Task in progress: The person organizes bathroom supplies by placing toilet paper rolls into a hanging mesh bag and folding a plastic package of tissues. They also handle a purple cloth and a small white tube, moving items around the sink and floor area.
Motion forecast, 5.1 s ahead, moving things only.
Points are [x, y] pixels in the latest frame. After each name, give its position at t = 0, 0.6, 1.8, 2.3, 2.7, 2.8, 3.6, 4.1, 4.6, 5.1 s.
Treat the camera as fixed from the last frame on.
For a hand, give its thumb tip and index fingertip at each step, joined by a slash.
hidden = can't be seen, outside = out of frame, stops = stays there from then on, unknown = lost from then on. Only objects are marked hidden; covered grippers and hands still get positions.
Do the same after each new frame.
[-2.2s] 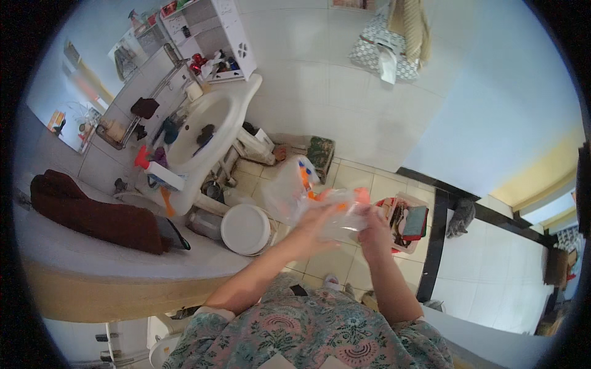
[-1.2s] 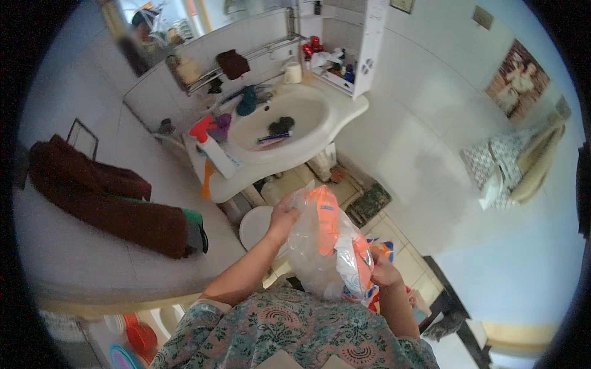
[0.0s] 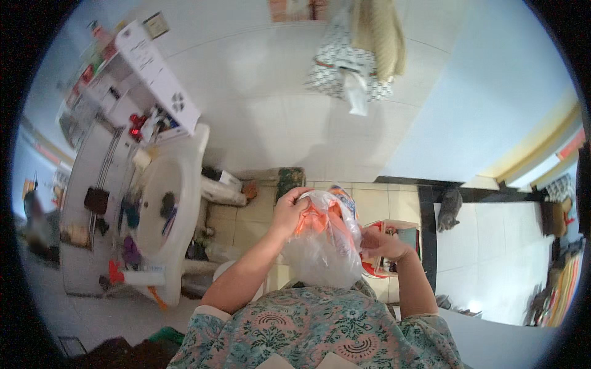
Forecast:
clear plastic bag with orange and blue print: [325, 235] [406, 190] [443, 150] [437, 142] [451, 161] [452, 165] [423, 195] [427, 232] [426, 245] [449, 213]
left hand: [308, 200]/[312, 191] [384, 186]/[387, 171] [420, 116]/[428, 106] [418, 96]/[426, 80] [438, 175]/[462, 136] [445, 173]/[464, 135] [420, 110]/[423, 121] [404, 123]/[401, 127] [414, 134]/[412, 135] [415, 127]/[420, 134]
right hand: [360, 253]/[351, 232] [442, 201]/[447, 198] [460, 186]/[466, 190] [477, 179]/[477, 176] [479, 149]/[482, 149] [471, 147]/[477, 148] [446, 271]/[442, 266] [448, 350]/[443, 349] outside [462, 368]/[460, 359]

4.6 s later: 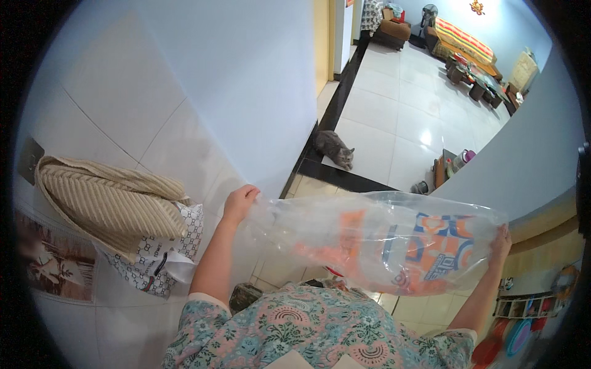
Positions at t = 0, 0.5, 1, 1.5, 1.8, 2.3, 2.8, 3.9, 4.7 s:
clear plastic bag with orange and blue print: [377, 242] [358, 202] [371, 212] [380, 220] [438, 192] [421, 204] [401, 217] [364, 192] [415, 112]
left hand: [256, 191]/[256, 190] [250, 194]/[260, 186] [285, 193]/[296, 193] [253, 184]/[260, 183] [248, 186]/[249, 179] [272, 235]/[271, 228] [371, 221]/[366, 184] [265, 146]/[265, 145] [324, 124]/[330, 126]
right hand: [504, 224]/[500, 226] [502, 225]/[492, 221] [476, 250]/[468, 238] [497, 222]/[490, 217] [513, 210]/[519, 200] [446, 169]/[438, 176] [423, 183]/[407, 190] [442, 195]/[442, 184] [530, 116]/[513, 103]

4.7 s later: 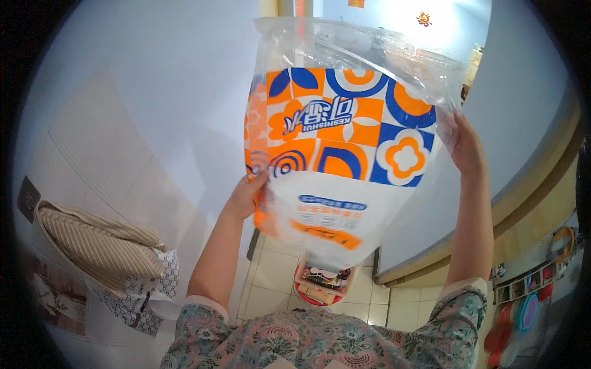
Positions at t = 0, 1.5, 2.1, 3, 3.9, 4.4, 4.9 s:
clear plastic bag with orange and blue print: [344, 143] [318, 214] [311, 236] [280, 220] [244, 231] [256, 225] [298, 231]
left hand: [268, 169]/[275, 169] [241, 193]/[233, 193] [296, 207]/[288, 198] [219, 198]/[230, 196] [193, 207]/[206, 209] [240, 213]/[239, 208] [200, 182]/[203, 159]
right hand: [459, 113]/[443, 107] [394, 161]/[397, 160] [337, 174]/[338, 153] [322, 271]/[312, 232] [313, 227]/[308, 226] [308, 239]/[328, 190] [357, 206]/[347, 203]

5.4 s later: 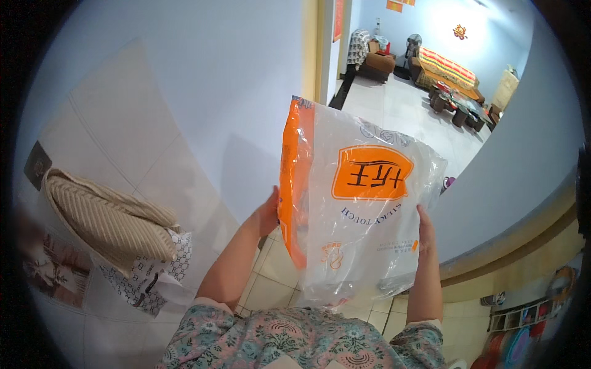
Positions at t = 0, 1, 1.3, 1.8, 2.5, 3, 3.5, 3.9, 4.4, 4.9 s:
clear plastic bag with orange and blue print: [358, 201] [346, 197] [332, 197] [348, 225] [315, 221] [330, 259] [317, 276] [316, 221] [314, 237] [310, 234]
left hand: [272, 184]/[298, 190] [272, 185]/[273, 171] [254, 189]/[259, 177] [265, 219]/[273, 188] [309, 218]/[305, 218] [329, 258]/[322, 258] [327, 263]/[325, 251] [289, 218]/[277, 192] [304, 220]/[323, 216] [303, 221]/[311, 214]
right hand: [417, 207]/[407, 202] [408, 229]/[409, 205] [404, 223]/[402, 214] [391, 213]/[388, 213] [409, 214]/[411, 183] [348, 270]/[369, 221] [342, 274]/[346, 253] [335, 263]/[344, 236] [320, 251]/[333, 212] [316, 244]/[320, 216]

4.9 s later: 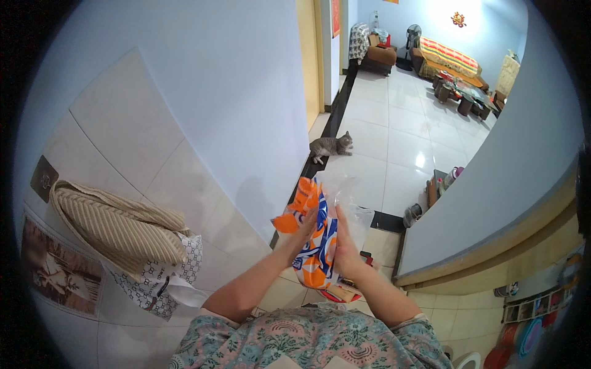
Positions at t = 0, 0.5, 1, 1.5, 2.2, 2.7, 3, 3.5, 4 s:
clear plastic bag with orange and blue print: [319, 231] [303, 202] [306, 244] [323, 233] [332, 244] [304, 229] [306, 225] [302, 252] [306, 220]
left hand: [311, 218]/[319, 211] [333, 229]/[297, 189] [301, 214]/[326, 210] [320, 216]/[328, 207] [335, 250]/[327, 215] [316, 224]/[316, 204] [320, 223]/[323, 211] [291, 217]/[302, 199] [281, 212]/[281, 202]
right hand: [325, 241]/[328, 212] [331, 212]/[369, 182] [293, 252]/[311, 203] [341, 208]/[323, 208] [328, 215]/[336, 205] [340, 230]/[332, 215] [303, 276]/[319, 229] [341, 273]/[319, 256] [350, 224]/[366, 201]

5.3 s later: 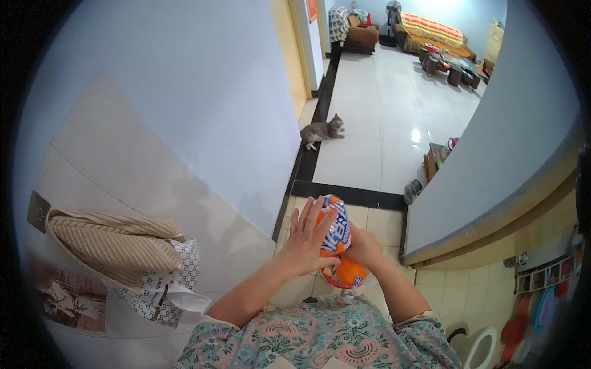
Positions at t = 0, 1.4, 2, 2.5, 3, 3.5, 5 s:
clear plastic bag with orange and blue print: [334, 238] [360, 233] [365, 338] [350, 342] [333, 352] [325, 367] outside
pink plastic basket of combs and toiletries: hidden hidden [353, 253] [355, 250] [383, 221] [387, 279] outside
left hand: [332, 256]/[327, 206] [358, 213]/[365, 224] [322, 244]/[318, 232] [325, 241]/[326, 240] [346, 209]/[350, 210] [356, 247]/[357, 251] [374, 362]/[374, 362]
right hand: [337, 249]/[341, 228] [372, 239]/[371, 233] [373, 348]/[371, 349] [355, 355]/[353, 354] [330, 365]/[331, 362] outside outside

